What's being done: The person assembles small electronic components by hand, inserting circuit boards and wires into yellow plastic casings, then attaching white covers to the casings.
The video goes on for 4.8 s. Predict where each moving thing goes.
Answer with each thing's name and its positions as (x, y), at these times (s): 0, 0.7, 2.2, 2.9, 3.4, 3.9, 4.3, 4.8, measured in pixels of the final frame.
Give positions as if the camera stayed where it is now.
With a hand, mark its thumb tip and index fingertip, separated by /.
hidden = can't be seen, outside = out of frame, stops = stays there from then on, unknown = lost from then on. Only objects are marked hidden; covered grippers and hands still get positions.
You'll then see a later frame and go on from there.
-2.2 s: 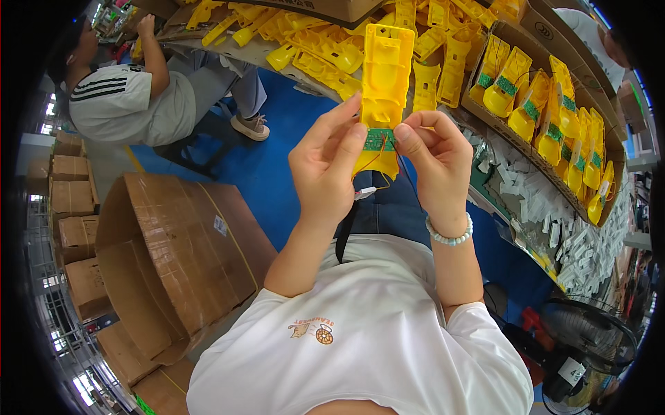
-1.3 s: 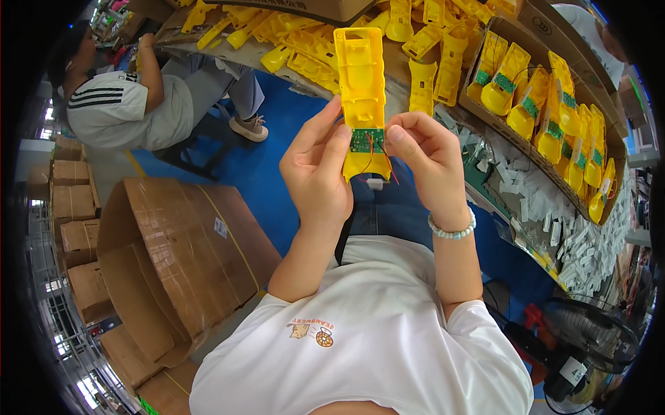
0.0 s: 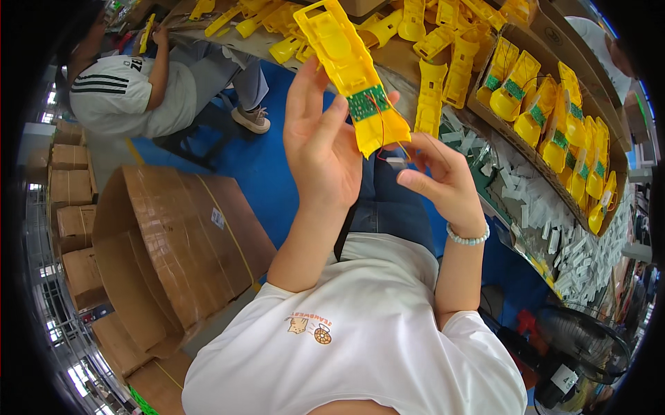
yellow plastic casing: (352, 77) (344, 68) (394, 144) (404, 166) (384, 139) (381, 135) (373, 131) (322, 91)
green circuit board with wires: (367, 103) (355, 89) (378, 186) (381, 209) (367, 178) (371, 175) (362, 170) (332, 154)
left hand: (343, 97)/(323, 57) (333, 78)/(323, 37) (380, 152)/(400, 127) (374, 156)/(417, 154) (356, 135)/(370, 132) (360, 141)/(360, 132) (354, 143)/(354, 130) (314, 121)/(302, 91)
right hand: (405, 165)/(400, 144) (370, 169)/(381, 123) (433, 98)/(452, 88) (421, 114)/(425, 94) (397, 133)/(384, 114) (386, 138)/(379, 119) (371, 121)/(373, 100) (310, 95)/(311, 60)

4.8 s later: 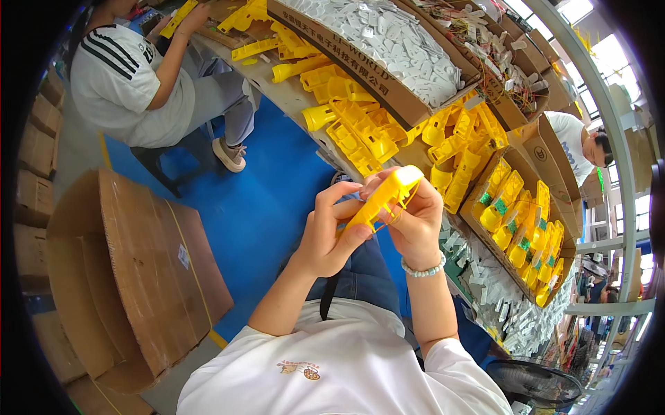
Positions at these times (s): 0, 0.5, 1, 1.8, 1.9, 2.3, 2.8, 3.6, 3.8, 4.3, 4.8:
yellow plastic casing: (382, 202) (364, 198) (301, 178) (392, 207) (395, 210) (412, 220) (417, 222) (419, 230) (420, 231) (415, 235) (415, 240)
green circuit board with wires: (370, 255) (354, 240) (309, 213) hidden hidden hidden hidden hidden hidden hidden hidden
small white plastic cover: hidden hidden hidden (422, 226) (414, 239) (449, 239) (433, 243) (426, 248) (426, 251) (424, 259) (417, 263)
left hand: (365, 226)/(352, 187) (335, 228)/(351, 187) (278, 182)/(311, 157) (397, 188)/(391, 179) (392, 186)/(397, 186) (408, 190)/(429, 197) (431, 204)/(428, 195) (435, 216)/(432, 206) (435, 218)/(435, 203) (422, 221)/(428, 203) (423, 232)/(427, 212)
right hand: (380, 210)/(382, 171) (374, 218)/(369, 176) (411, 76)/(414, 70) (429, 236)/(433, 217) (419, 245)/(421, 227) (447, 252)/(454, 230) (435, 255)/(446, 225) (434, 250)/(433, 237) (435, 251)/(434, 239) (433, 259)/(432, 252) (424, 263)/(428, 258)

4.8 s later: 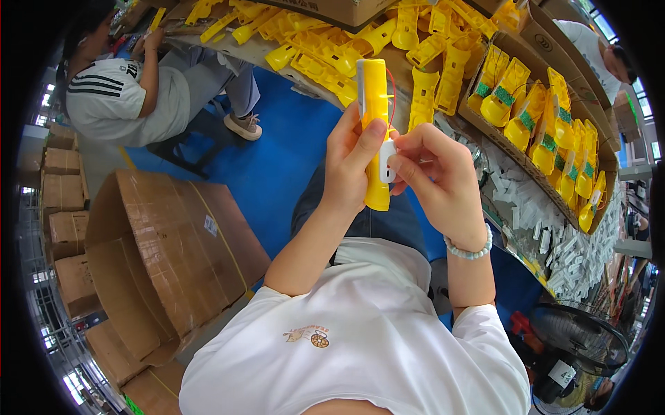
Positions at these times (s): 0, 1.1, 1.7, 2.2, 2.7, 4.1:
yellow plastic casing: (375, 133) (374, 127) (576, 157) (581, 146) hidden (571, 137)
small white plastic cover: (388, 161) (389, 148) (561, 174) hidden hidden hidden
left hand: (374, 117)/(387, 102) (358, 102)/(390, 96) (430, 142)/(437, 128) (388, 152)/(396, 146) (338, 148)/(344, 139) (412, 156)/(427, 136)
right hand: (397, 160)/(400, 154) (403, 164)/(403, 154) (546, 182)/(558, 179) (575, 155)/(581, 145) outside (427, 161)/(427, 138)

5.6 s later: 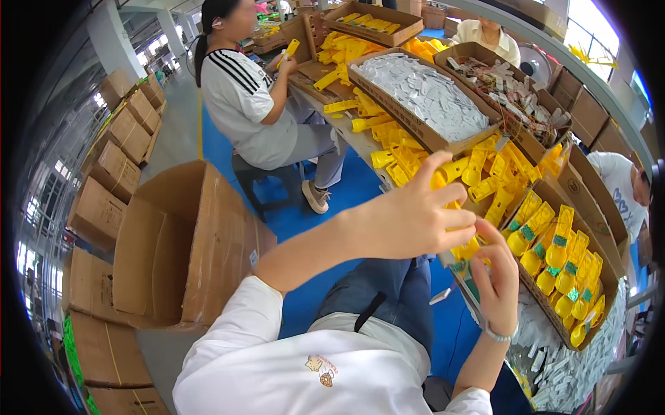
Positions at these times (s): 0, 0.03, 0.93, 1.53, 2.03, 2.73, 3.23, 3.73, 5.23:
yellow plastic casing: (460, 230) (460, 222) (472, 190) (469, 188) (464, 197) (464, 201) (473, 205) (470, 218) (459, 254)
green circuit board with wires: (458, 266) (457, 262) (461, 221) (457, 218) (453, 226) (452, 232) (460, 238) (458, 243) (441, 275)
left hand: (446, 230)/(463, 224) (446, 230)/(465, 225) (453, 202)/(461, 183) (445, 205)/(449, 182) (440, 210)/(447, 190) (438, 217)/(445, 193) (444, 225)/(453, 203) (450, 229)/(456, 205) (454, 251)/(464, 227)
right hand: (482, 254)/(482, 248) (477, 254)/(477, 248) (475, 217)/(470, 216) (475, 218)/(478, 217) (469, 226)/(472, 225) (468, 234)/(467, 229) (475, 239)/(475, 234) (474, 245)/(476, 241) (491, 238)/(492, 217)

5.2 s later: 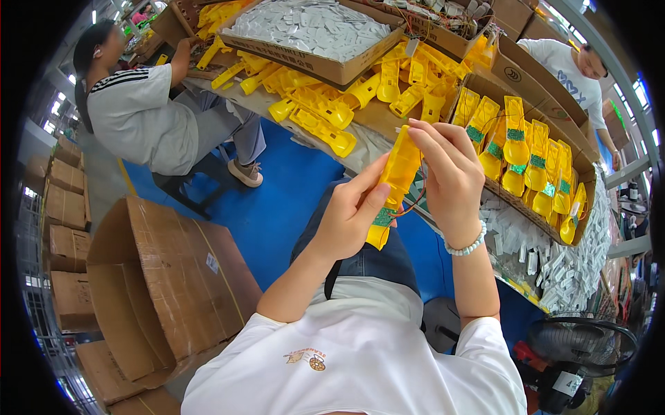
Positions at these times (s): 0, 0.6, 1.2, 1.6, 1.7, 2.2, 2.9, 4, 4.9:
yellow plastic casing: (395, 187) (390, 217) (368, 200) (350, 179) (328, 172) (278, 174) (303, 148) (333, 155) (393, 196)
green circuit board with wires: (383, 217) (374, 250) (358, 230) (350, 214) (329, 206) (281, 189) hidden hidden hidden
small white plastic cover: hidden hidden hidden hidden hidden hidden (334, 161) (346, 172) hidden
small white plastic cover: hidden hidden hidden hidden hidden hidden (340, 160) (349, 172) (398, 210)
left hand: (387, 184)/(391, 152) (368, 214)/(386, 179) (351, 206)/(360, 173) (343, 196)/(344, 162) (317, 189)/(326, 159) (260, 168)/(281, 153) (283, 129)/(310, 122) (323, 138)/(338, 132) (377, 177)/(396, 175)
right hand: (428, 155)/(419, 130) (396, 176)/(394, 165) (385, 202)/(373, 181) (350, 169)/(346, 152) (333, 163)/(327, 145) (341, 26)/(345, 21) (340, 163)/(340, 135) (348, 167)/(351, 163) (402, 204)/(406, 200)

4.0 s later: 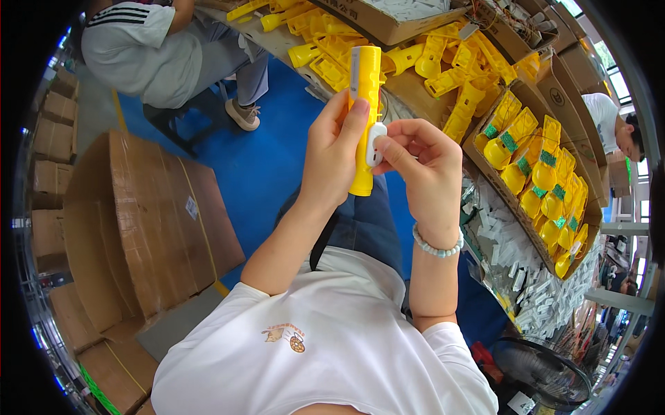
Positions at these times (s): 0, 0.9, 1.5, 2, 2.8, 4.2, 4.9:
yellow plastic casing: (364, 120) (411, 179) (576, 184) (574, 187) stops
yellow plastic casing: (462, 112) (462, 112) (462, 112) (462, 112) (462, 112) (462, 112) (470, 98)
green circuit board with wires: hidden hidden hidden hidden (570, 33) (422, 168) (484, 196)
small white plastic cover: (376, 144) (414, 197) hidden hidden (573, 185) stops
left hand: (359, 97)/(375, 95) (400, 155)/(418, 156) (341, 188)/(348, 186) (289, 186)/(292, 176) (322, 172)/(328, 166) (411, 158)/(417, 145) (446, 111)/(447, 83)
right hand: (381, 140)/(383, 135) (422, 193)/(425, 189) (578, 184)/(589, 183) (547, 32)/(546, 32) (570, 36)/(571, 39) (432, 181)/(432, 172) (495, 205)/(497, 201)

